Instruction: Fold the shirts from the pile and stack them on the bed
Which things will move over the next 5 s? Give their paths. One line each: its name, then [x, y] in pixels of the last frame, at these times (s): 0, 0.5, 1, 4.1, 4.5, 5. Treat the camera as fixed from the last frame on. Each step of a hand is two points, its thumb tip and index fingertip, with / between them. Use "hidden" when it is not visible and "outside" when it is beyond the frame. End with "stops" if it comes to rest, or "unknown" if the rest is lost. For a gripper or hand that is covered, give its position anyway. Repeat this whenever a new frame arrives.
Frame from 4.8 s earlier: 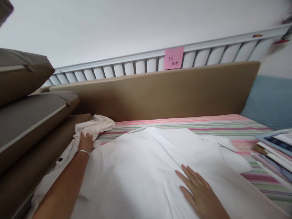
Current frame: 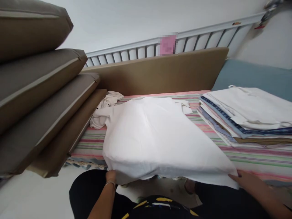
white T-shirt: hidden hidden [149, 135] [137, 132] [132, 131] [133, 134]

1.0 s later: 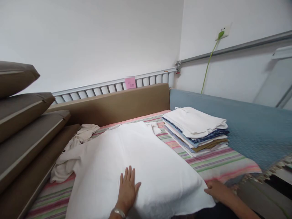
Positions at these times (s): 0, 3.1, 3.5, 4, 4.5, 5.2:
white T-shirt: [128, 169] [114, 170] [109, 170] [109, 174] [110, 173] [104, 165]
left hand: [136, 179]/[133, 167] [101, 142]/[100, 139] [108, 174]/[106, 171] outside outside [124, 177]/[125, 173]
right hand: [207, 189]/[210, 192] outside/[127, 203] outside outside outside [138, 156]/[135, 155]

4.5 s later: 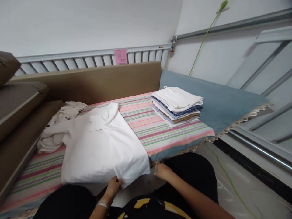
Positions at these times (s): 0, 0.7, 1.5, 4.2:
white T-shirt: [100, 143] [95, 136] [107, 124] [100, 139]
left hand: [124, 182]/[123, 182] [114, 144]/[115, 141] [120, 104]/[118, 104] unknown
right hand: [154, 172]/[154, 170] [127, 128]/[124, 127] [119, 120]/[116, 118] [114, 109]/[116, 106]

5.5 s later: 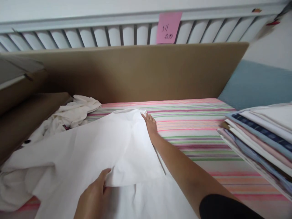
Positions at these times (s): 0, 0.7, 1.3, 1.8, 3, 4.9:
white T-shirt: [112, 182] [111, 176] [107, 179] [106, 179] [105, 215] outside
left hand: [104, 185]/[109, 171] [121, 192]/[129, 176] [107, 183]/[118, 176] [124, 197]/[132, 184] outside/[157, 215] outside
right hand: [145, 121]/[142, 115] [140, 122]/[143, 122] [154, 149]/[153, 145] [163, 151]/[159, 143] [174, 191]/[167, 168] outside

